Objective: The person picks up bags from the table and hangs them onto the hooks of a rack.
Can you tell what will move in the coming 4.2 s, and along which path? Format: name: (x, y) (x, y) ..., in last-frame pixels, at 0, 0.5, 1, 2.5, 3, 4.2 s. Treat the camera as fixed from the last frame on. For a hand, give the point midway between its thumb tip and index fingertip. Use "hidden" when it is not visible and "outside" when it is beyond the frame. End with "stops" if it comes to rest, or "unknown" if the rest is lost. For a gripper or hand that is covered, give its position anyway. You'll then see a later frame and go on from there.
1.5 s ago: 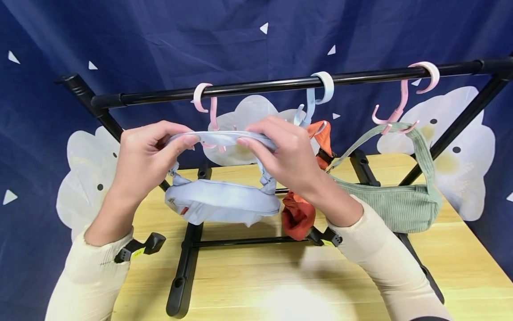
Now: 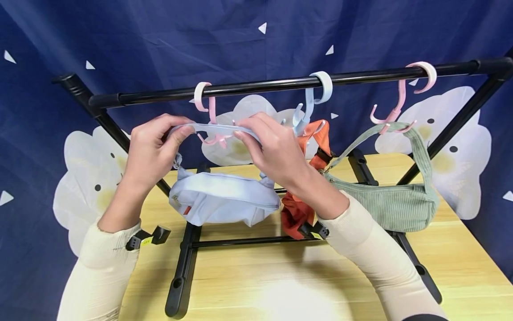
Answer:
light blue shoulder bag: (224, 196) (225, 198) (225, 203) (229, 210) (230, 211) (232, 216)
left hand: (189, 125) (190, 131) (187, 139) (198, 143) (200, 146) (201, 147)
right hand: (233, 129) (235, 134) (235, 145) stops

